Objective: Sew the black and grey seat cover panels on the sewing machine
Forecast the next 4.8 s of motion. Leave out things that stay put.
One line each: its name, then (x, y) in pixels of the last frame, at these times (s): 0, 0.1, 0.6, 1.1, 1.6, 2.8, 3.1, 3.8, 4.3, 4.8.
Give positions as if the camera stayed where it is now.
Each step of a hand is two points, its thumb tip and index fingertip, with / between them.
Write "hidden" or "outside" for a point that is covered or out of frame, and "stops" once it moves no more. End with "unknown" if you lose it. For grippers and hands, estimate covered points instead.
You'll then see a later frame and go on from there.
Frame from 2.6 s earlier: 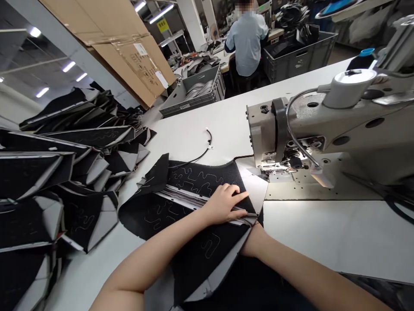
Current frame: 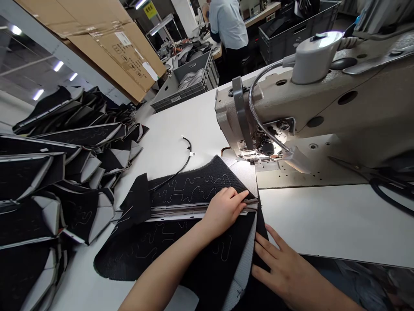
black and grey curved fabric panel: (257, 272) (257, 271) (257, 266) (245, 246) (238, 237) (234, 235) stops
black seat cover panel with orange stripe: (184, 216) (184, 216) (189, 202) (190, 184) (190, 184) (185, 185) stops
left hand: (243, 203)/(247, 192) (243, 203)/(248, 196) (245, 183)/(251, 183) (243, 171)/(251, 168) (247, 175)/(250, 168) stops
right hand: (261, 270)/(248, 261) (262, 273)/(248, 266) (263, 263)/(250, 250) (257, 224)/(244, 219) (263, 205)/(250, 209) (265, 172)/(256, 168) (262, 174)/(254, 168) (262, 174)/(254, 167) (260, 175)/(253, 167) (263, 174)/(253, 165)

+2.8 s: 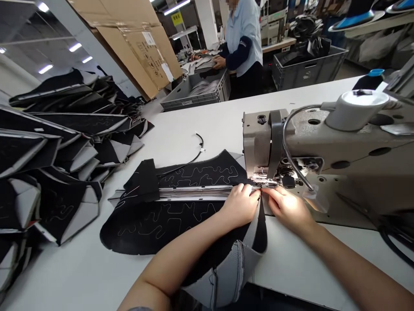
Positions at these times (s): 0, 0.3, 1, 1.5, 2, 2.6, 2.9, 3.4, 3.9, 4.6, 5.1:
black and grey curved fabric panel: (233, 263) (234, 267) (234, 265) (234, 263) (232, 265) (241, 274) (239, 269) (247, 256) (243, 255) (242, 254) (251, 246)
black seat cover panel with orange stripe: (188, 197) (189, 196) (188, 195) (189, 194) (189, 195) (196, 192) (200, 190) (197, 193) (193, 193) (196, 191) (198, 191)
left hand: (256, 201)/(257, 194) (254, 201)/(256, 195) (254, 200)/(255, 193) (253, 201)/(255, 193) (253, 199)/(255, 192) (250, 230)/(254, 198) (247, 217)/(256, 196) (254, 208)/(258, 189) (253, 209)/(259, 188) (254, 214)/(256, 188) (255, 207)/(261, 187)
right hand: (273, 197)/(263, 191) (270, 199)/(261, 191) (269, 199)/(261, 190) (266, 199)/(260, 189) (270, 199)/(260, 187) (277, 250)/(259, 251) (259, 247)/(248, 241) (266, 238)/(251, 229) (275, 203)/(264, 192) (274, 206)/(260, 196) (264, 234)/(247, 232)

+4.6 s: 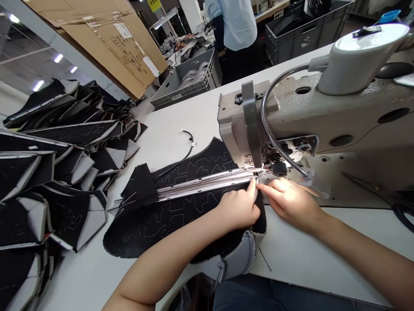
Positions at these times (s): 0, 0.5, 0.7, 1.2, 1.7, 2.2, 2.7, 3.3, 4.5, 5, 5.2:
black and grey curved fabric panel: (241, 249) (249, 239) (252, 237) (236, 236) (245, 214) (258, 194) (256, 192) (254, 186) (212, 112) stops
black seat cover panel with orange stripe: (188, 190) (186, 189) (188, 184) (189, 179) (187, 171) (187, 169) (186, 167) (181, 185) (190, 185) (189, 188) (187, 188)
left hand: (251, 206)/(252, 178) (251, 199)/(257, 177) (248, 219)/(257, 184) (242, 206)/(257, 185) (242, 203)/(256, 179) (247, 192)/(257, 179) (242, 191)/(255, 183) (234, 199)/(245, 186) (242, 180)/(253, 177) stops
right hand: (272, 196)/(257, 186) (264, 226)/(246, 225) (273, 266)/(252, 250) (253, 247)/(239, 231) (245, 240)/(239, 214) (235, 229)/(239, 202) (230, 236)/(237, 202) (236, 215)/(235, 201) (232, 207)/(232, 192) (233, 207)/(233, 208) (234, 207)/(234, 207)

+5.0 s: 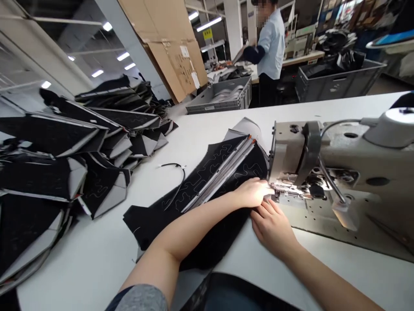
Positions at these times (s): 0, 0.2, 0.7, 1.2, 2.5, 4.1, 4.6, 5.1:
black and grey curved fabric panel: (246, 130) (247, 130) (244, 132) (242, 134) (194, 141) (206, 172) (203, 176) (198, 181)
black seat cover panel with orange stripe: (207, 190) (205, 190) (205, 192) (200, 205) (123, 193) (166, 226) (166, 226) (155, 234)
left hand: (264, 196)/(273, 195) (265, 195)/(273, 195) (263, 196)/(274, 196) (259, 191)/(261, 195) (123, 198)/(127, 191) (99, 203)/(80, 210) (66, 172)/(73, 175) (143, 203)/(141, 191)
right hand: (254, 217)/(251, 219) (254, 218)/(252, 218) (255, 219)/(252, 222) (249, 236)/(242, 235) (249, 225)/(235, 223) unknown

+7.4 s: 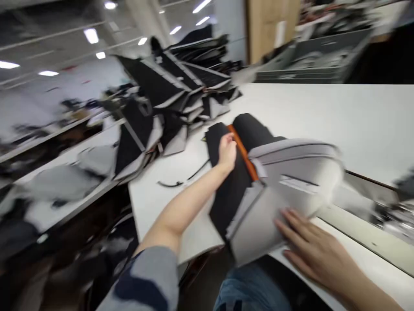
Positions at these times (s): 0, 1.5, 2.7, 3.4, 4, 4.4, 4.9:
black and grey curved fabric panel: (285, 194) (283, 228) (297, 227) (308, 219) (306, 219) (301, 218) (303, 217)
black seat cover panel with orange stripe: (241, 160) (257, 144) (266, 147) (282, 140) stops
left hand: (241, 140)/(245, 136) (334, 213)/(350, 211) (352, 241)/(353, 235) (367, 233)/(387, 226) (375, 226)/(380, 221) (376, 228)/(384, 219) (380, 226)/(383, 219)
right hand: (289, 251)/(279, 226) (294, 259)/(293, 248) (383, 243)/(362, 231) outside/(391, 239) (406, 249)/(388, 230) (407, 248)/(392, 229) (409, 249)/(394, 229)

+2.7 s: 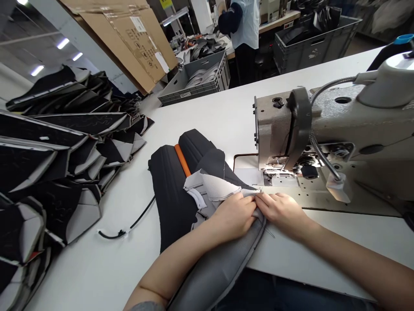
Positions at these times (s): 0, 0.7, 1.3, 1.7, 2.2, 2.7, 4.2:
black and grey curved fabric panel: (220, 233) (226, 219) (227, 218) (225, 219) (225, 217) (225, 218) (227, 196)
black seat cover panel with orange stripe: (184, 168) (195, 154) (193, 155) (191, 156) (192, 155) (191, 156) (198, 153)
left hand: (253, 216)/(254, 208) (259, 201)/(267, 187) (261, 192)/(265, 185) (263, 192)/(266, 182) (263, 191)/(265, 183) (262, 191)/(265, 182) (259, 188)/(266, 183)
right hand: (266, 203)/(258, 200) (279, 204)/(270, 196) (276, 198)/(269, 189) (276, 197)/(269, 188) (277, 196)/(270, 187) (277, 196)/(270, 186) (282, 232)/(272, 223)

